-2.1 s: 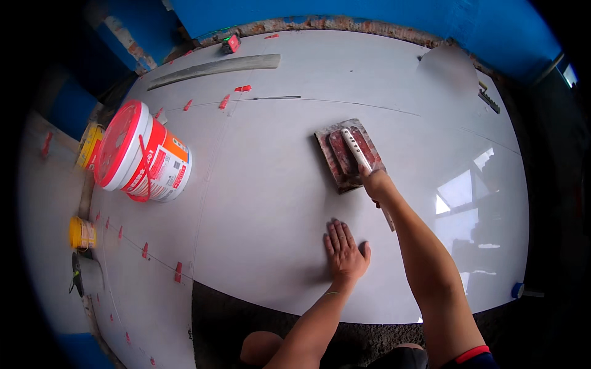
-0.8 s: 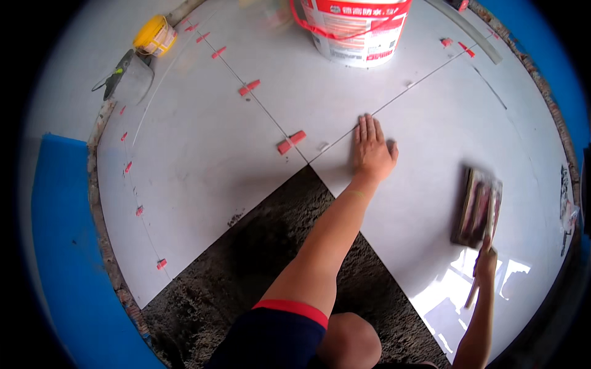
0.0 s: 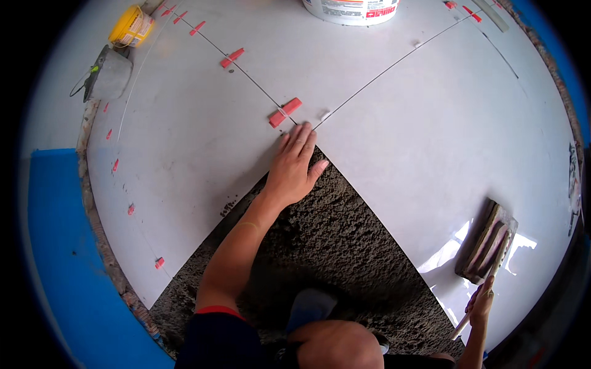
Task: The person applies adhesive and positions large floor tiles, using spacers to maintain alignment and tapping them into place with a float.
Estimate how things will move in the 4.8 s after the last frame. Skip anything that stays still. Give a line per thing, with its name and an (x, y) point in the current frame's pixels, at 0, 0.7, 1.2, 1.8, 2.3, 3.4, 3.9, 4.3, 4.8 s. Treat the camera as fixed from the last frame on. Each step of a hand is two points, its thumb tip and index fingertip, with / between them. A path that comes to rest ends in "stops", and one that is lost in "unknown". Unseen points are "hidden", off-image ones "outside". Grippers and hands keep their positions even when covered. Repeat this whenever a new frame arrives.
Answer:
red rubber tapping float with white handle: (489, 242) (489, 242) (488, 244) (491, 239) (492, 236) (348, 236) (349, 249) (492, 292) (491, 324)
left hand: (324, 162)/(312, 134) (337, 185)/(314, 150) (338, 182)/(314, 147) (347, 198)/(328, 164) (391, 247)/(375, 235) (323, 234)/(310, 223) (299, 248)/(312, 245) (401, 197)/(412, 148) (410, 350)/(432, 332)
right hand: (493, 277)/(480, 297) (494, 279)/(480, 298) (494, 280)/(480, 300) (498, 272)/(485, 291) (499, 270)/(488, 289) (370, 272)/(380, 280) (381, 288)/(390, 300) (492, 329)/(477, 343) (481, 346)/(466, 346)

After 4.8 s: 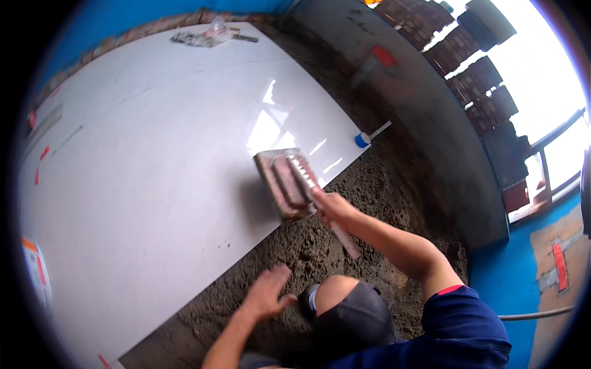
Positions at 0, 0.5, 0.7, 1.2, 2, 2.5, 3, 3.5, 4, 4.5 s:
red rubber tapping float with white handle: (289, 184) (281, 176) (281, 161) (275, 159) (264, 127) stops
left hand: (294, 298)/(283, 269) (244, 263)/(226, 234) (303, 297)/(304, 272) (277, 241)/(284, 225) (195, 183)/(176, 166) (195, 115)/(177, 105) (195, 101)/(178, 94) unknown
right hand: (316, 192)/(315, 212) (294, 184)/(292, 196) (283, 187)/(283, 196) (278, 198)/(269, 207) (299, 138)/(309, 129) (290, 124)/(301, 114) (291, 126)/(302, 116) (252, 74)/(251, 83) (253, 73)/(253, 81) (299, 131)/(298, 138)

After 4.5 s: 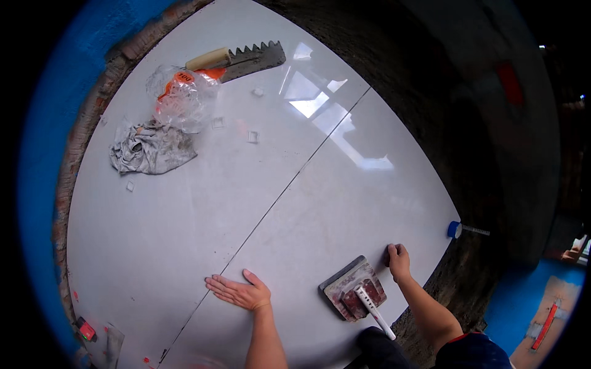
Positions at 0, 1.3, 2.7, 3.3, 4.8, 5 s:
notched trowel with wooden handle: (243, 61) (255, 53) (433, 318) (420, 300) (454, 288) (453, 300)
left hand: (243, 271)/(212, 276) (254, 269)/(219, 274) (308, 339)/(289, 336) outside outside outside
right hand: (389, 243)/(387, 252) (231, 43)/(227, 52) (435, 306)/(432, 307) (418, 279)/(412, 284) (449, 280)/(443, 282) (441, 291)/(446, 288)

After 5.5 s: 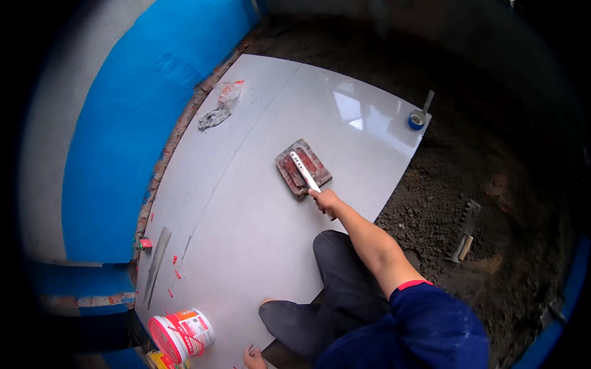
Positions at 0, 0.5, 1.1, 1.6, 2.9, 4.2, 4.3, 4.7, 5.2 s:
red rubber tapping float with white handle: (303, 169) (505, 227) (422, 184) (491, 211) (346, 183) (245, 266) stops
left hand: (257, 351)/(250, 344) (255, 336)/(254, 333) (243, 325)/(240, 323) (225, 314)/(222, 311) (290, 347)/(287, 346) (277, 318)/(266, 323) (276, 311)/(263, 317) (275, 306)/(260, 313) (269, 314)/(255, 318)
right hand: (309, 191)/(316, 202) (487, 231)/(478, 238) (401, 208)/(401, 214) (468, 224)/(465, 231) (367, 209)/(375, 211) (375, 188)/(375, 186) (382, 183)/(383, 179) (339, 247)/(329, 234) (339, 216)/(340, 197)

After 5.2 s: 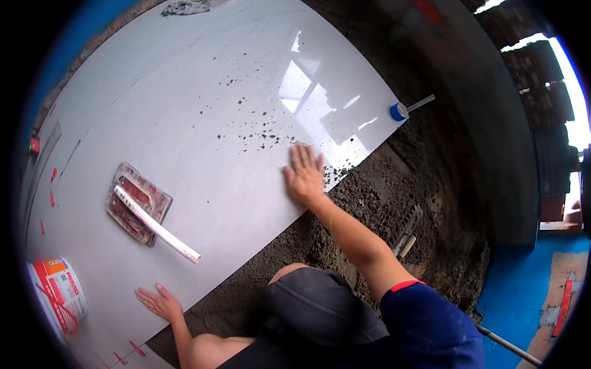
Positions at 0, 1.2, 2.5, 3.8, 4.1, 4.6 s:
red rubber tapping float with white handle: (139, 204) (137, 190) (97, 173) (113, 112) stops
left hand: (156, 285)/(137, 288) (151, 188)/(116, 193) (135, 175)/(104, 176) (163, 87)/(142, 88) stops
right hand: (288, 167)/(297, 146) (223, 206)/(218, 180) (298, 136)/(311, 119) (262, 73)/(270, 58) (209, 66)/(210, 55) (247, 100)/(250, 88)

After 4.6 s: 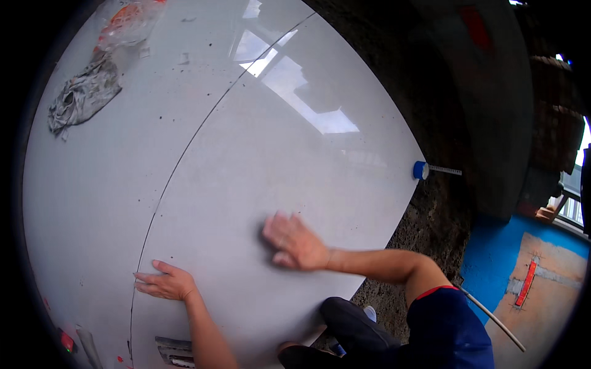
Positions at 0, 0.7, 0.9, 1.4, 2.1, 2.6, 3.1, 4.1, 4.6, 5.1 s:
left hand: (153, 259)/(134, 275) (148, 264)/(131, 278) (152, 260)/(133, 276) (339, 63)/(337, 51) (290, 12)/(295, 15) (316, 24)/(322, 17) (347, 235)/(343, 243) outside outside outside
right hand: (286, 249)/(277, 226) (335, 135)/(358, 121) (335, 124)/(358, 110) (329, 127)/(352, 111) (324, 132)/(349, 114) (325, 130)/(349, 113) (335, 122)/(357, 106) (388, 221)/(397, 209) (314, 268)/(302, 257) outside/(316, 363)

